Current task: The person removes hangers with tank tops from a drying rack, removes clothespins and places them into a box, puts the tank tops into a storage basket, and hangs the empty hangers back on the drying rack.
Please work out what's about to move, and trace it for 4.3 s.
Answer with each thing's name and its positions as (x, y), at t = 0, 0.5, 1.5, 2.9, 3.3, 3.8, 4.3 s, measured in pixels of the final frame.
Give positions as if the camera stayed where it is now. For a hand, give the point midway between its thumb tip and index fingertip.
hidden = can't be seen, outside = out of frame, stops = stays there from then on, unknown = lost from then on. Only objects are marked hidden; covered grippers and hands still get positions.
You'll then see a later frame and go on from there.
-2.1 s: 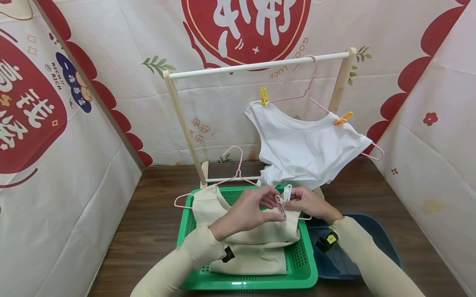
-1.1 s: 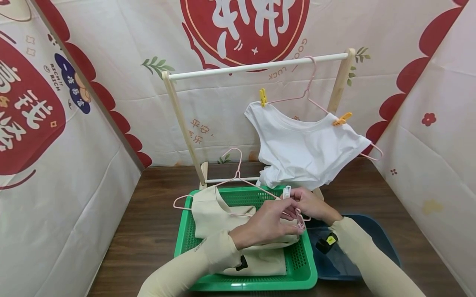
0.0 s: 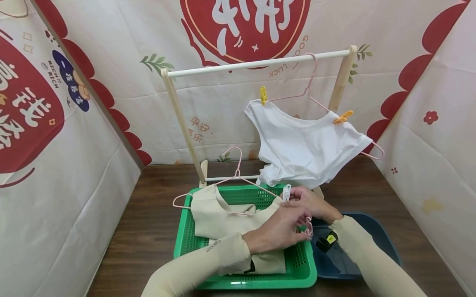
pink clothespin: (309, 226) (311, 229) (315, 231) (313, 238) stops
left hand: (319, 230) (321, 232) (325, 234) (326, 237) (326, 235) (325, 232) (315, 225)

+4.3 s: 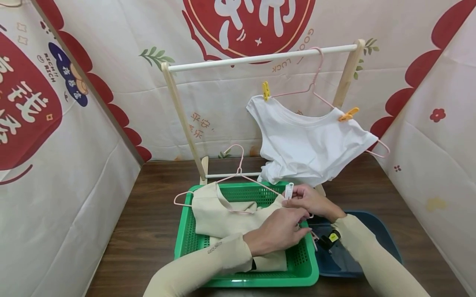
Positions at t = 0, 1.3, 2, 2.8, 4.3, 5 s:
beige tank top: (241, 224) (250, 230) (247, 227) (247, 227) stops
left hand: (318, 225) (269, 194) (229, 182) (212, 189) (206, 203) (203, 208)

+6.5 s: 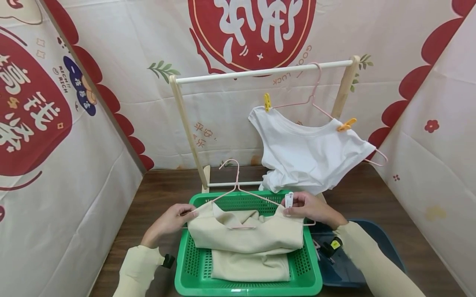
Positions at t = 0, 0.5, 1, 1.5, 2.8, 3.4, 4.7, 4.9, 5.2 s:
white clothespin: (289, 200) (289, 202) (288, 203) (289, 203) (290, 201) (290, 198) (294, 197) (295, 197) (298, 198)
right hand: (291, 210) (292, 206) (292, 202) (292, 202) (294, 198) (294, 194) (297, 194) stops

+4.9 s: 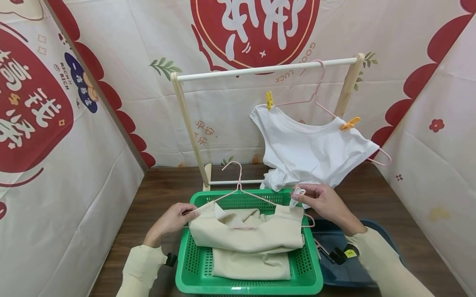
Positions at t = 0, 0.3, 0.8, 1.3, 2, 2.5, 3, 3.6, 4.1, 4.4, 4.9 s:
white clothespin: (297, 196) (299, 197) (316, 198) (325, 202) (335, 211) (339, 217) (340, 224) (339, 230) (336, 234) (336, 236) (335, 239)
right hand: (300, 193) (302, 194) (319, 195) (328, 198) (338, 205) (342, 212) (343, 220) (342, 225) (340, 230) (339, 232) (338, 235)

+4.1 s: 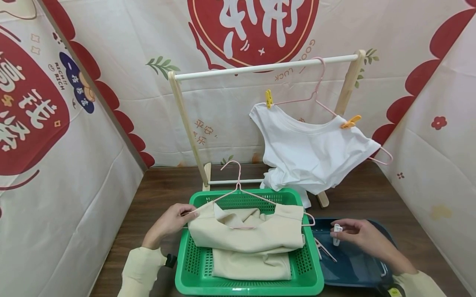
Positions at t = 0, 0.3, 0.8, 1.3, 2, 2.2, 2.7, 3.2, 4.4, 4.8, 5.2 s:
right hand: (340, 230) (340, 231) (339, 234) (339, 237) (337, 232) (335, 227) (326, 216) (311, 203) (276, 197) (272, 201) (273, 202)

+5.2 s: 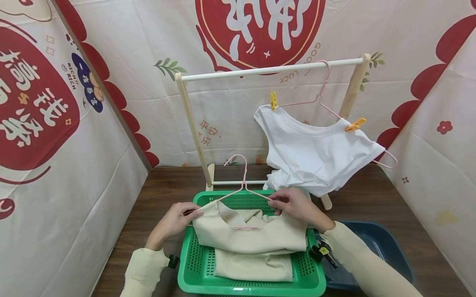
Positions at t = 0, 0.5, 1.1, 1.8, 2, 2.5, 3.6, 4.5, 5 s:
pink wire hanger: (245, 195) (248, 196) (258, 196) (268, 191) (268, 191) (269, 188) (260, 184) (256, 168) (254, 162)
beige tank top: (250, 238) (252, 237) (253, 234) (254, 230) (254, 229) (253, 226) (251, 230) stops
left hand: (211, 214) (211, 213) (205, 209) (200, 209) (200, 209) (198, 208) (200, 209) (207, 214) (207, 214)
right hand: (276, 203) (280, 204) (291, 204) (301, 200) (303, 199) (305, 197) (293, 202) (280, 197) (277, 195)

